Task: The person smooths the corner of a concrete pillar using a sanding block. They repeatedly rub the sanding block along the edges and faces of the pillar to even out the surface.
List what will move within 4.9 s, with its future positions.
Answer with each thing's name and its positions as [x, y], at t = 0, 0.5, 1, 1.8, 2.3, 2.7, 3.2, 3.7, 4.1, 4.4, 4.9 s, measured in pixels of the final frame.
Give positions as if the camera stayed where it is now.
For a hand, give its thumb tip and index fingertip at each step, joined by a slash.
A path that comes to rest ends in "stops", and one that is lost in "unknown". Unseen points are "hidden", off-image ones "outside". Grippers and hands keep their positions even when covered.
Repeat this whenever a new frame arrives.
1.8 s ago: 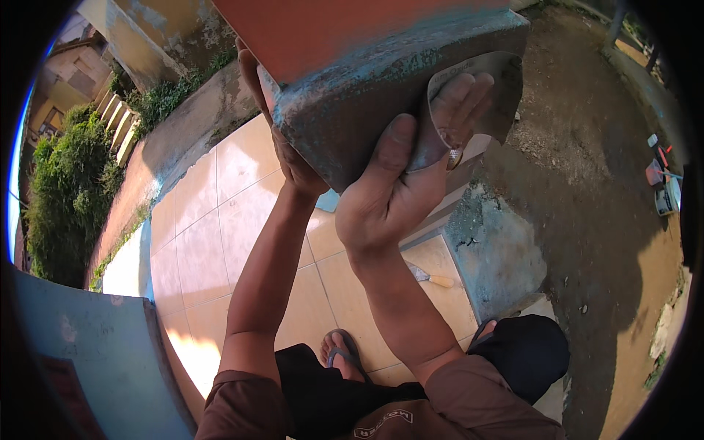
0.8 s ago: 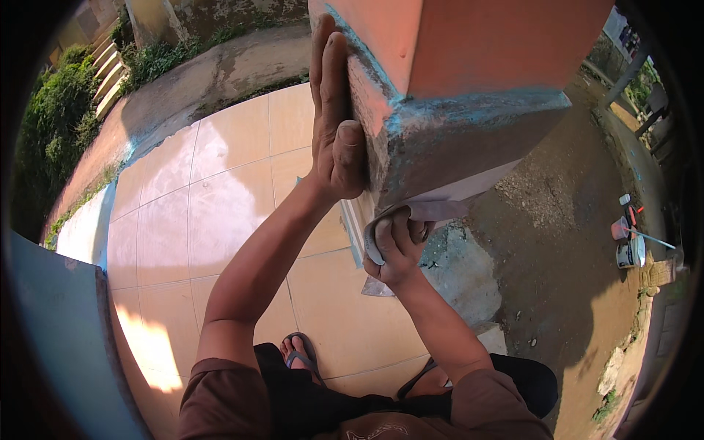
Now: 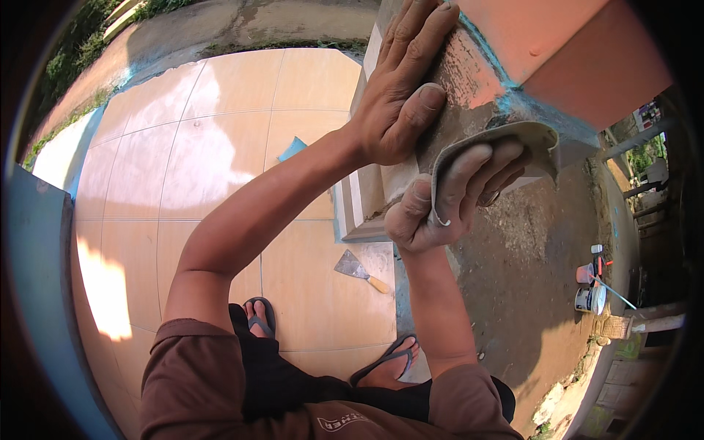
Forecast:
folded sandpaper sheet: [489, 148] [458, 186] [424, 193] [458, 148] [505, 159] [475, 177] [542, 168] [581, 150] [562, 161] [556, 212] [521, 224]
left hand: [435, 92]/[444, 4] [444, 94]/[446, 8] [414, 72]/outside [402, 59]/[405, 19] [386, 63]/[395, 28] [361, 59]/[375, 27] [325, 66]/[338, 29] [337, 55]/[305, 8] [314, 54]/[319, 9] [439, 95]/[486, 17] [490, 161]/[532, 143]
right hand: [411, 194]/[467, 151] [397, 210]/[430, 178] [369, 211]/[381, 188] [387, 186]/[421, 143] [447, 177]/[495, 141] [435, 189]/[482, 159] [510, 160]/[540, 146] [542, 140]/[578, 130] [526, 155]/[563, 143] [563, 213]/[545, 192] [530, 231]/[514, 217]

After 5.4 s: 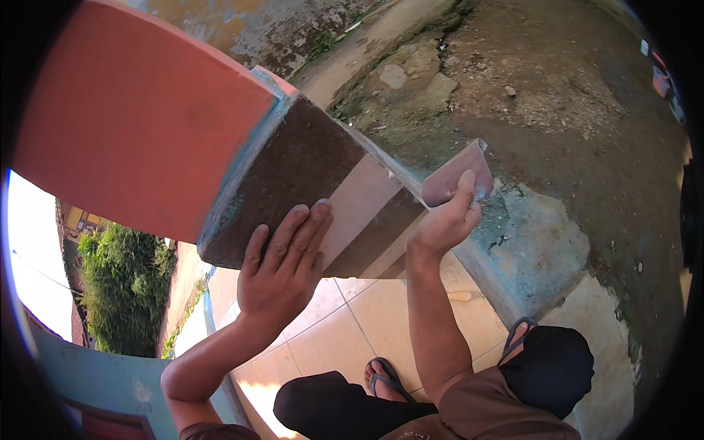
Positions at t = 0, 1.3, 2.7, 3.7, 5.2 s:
folded sandpaper sheet: [458, 176] [342, 106] [301, 186] [332, 153] [341, 84]
left hand: [312, 248]/[316, 209] [204, 268]/[159, 216] [203, 245]/[206, 228] [202, 246]/[208, 226] [206, 240]/[212, 227]
right hand: [472, 173]/[451, 176] [290, 170]/[317, 102] [262, 226]/[276, 171] [295, 197]/[301, 142] [323, 144]/[316, 90]

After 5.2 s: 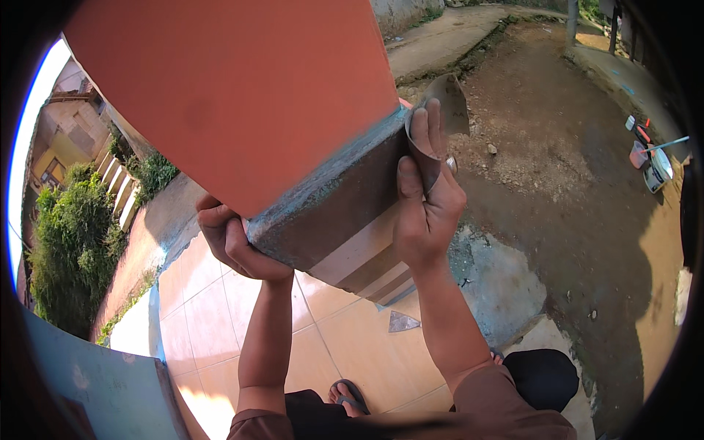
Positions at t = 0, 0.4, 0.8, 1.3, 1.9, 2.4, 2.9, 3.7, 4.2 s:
folded sandpaper sheet: [438, 115] [439, 93] [430, 107] [427, 125] [383, 187] [426, 143] [429, 197] [437, 170] [435, 163]
left hand: [231, 222]/[238, 210] [231, 222]/[237, 209] [235, 220]/[242, 204] [234, 220]/[242, 205] [233, 221]/[239, 205] [231, 220]/[237, 202] [211, 229]/[220, 203] [236, 218]/[213, 212] [237, 222]/[213, 206]
right hand: [403, 157]/[414, 112] [401, 131]/[412, 85] [395, 136]/[407, 88] [393, 152]/[404, 112] [348, 217]/[360, 176] [379, 177]/[397, 135] [394, 210]/[417, 182] [406, 189]/[418, 154] [411, 188]/[417, 149]

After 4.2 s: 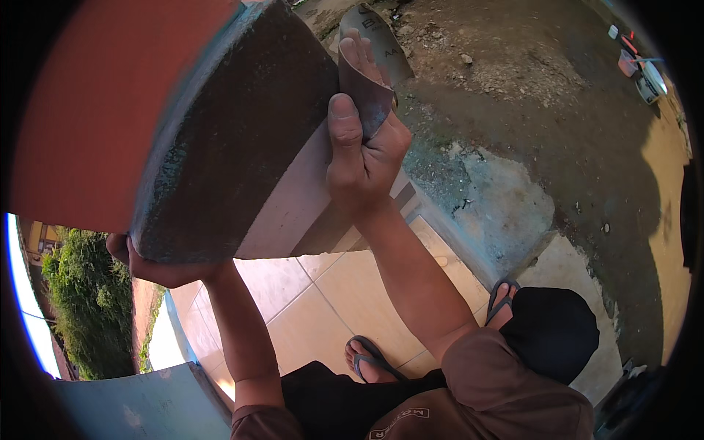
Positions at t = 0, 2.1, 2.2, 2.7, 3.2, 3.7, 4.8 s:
folded sandpaper sheet: [372, 68] [391, 119] [391, 102] [389, 107] [367, 88] [376, 92] [412, 159]
left hand: [154, 224]/[129, 216] [168, 208]/[128, 229] [168, 206]/[128, 227] [169, 206]/[129, 223] [162, 206]/[128, 222] [159, 208]/[123, 220] [146, 215]/[110, 232]
right hand: [343, 110]/[342, 57] [356, 129]/[361, 94] [353, 119]/[358, 83] [368, 128]/[365, 94] [334, 103]/[334, 66] [341, 112]/[342, 77] [399, 162]/[394, 145]

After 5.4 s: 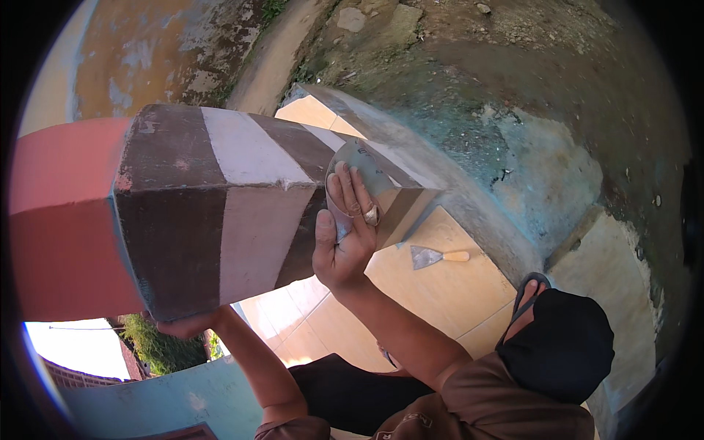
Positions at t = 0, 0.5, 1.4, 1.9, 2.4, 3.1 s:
folded sandpaper sheet: [361, 181] [318, 202] [298, 245] [364, 213] [302, 259] [334, 178]
left hand: [165, 295]/[149, 293] [160, 303]/[147, 279] [164, 286]/[152, 285] [163, 285]/[152, 281] [158, 284]/[149, 283] [178, 263]/[150, 272]
right hand: [323, 211]/[329, 177] [284, 237]/[290, 195] [269, 278]/[275, 238] [339, 221]/[361, 185] [281, 283]/[284, 249] [300, 211]/[319, 160]

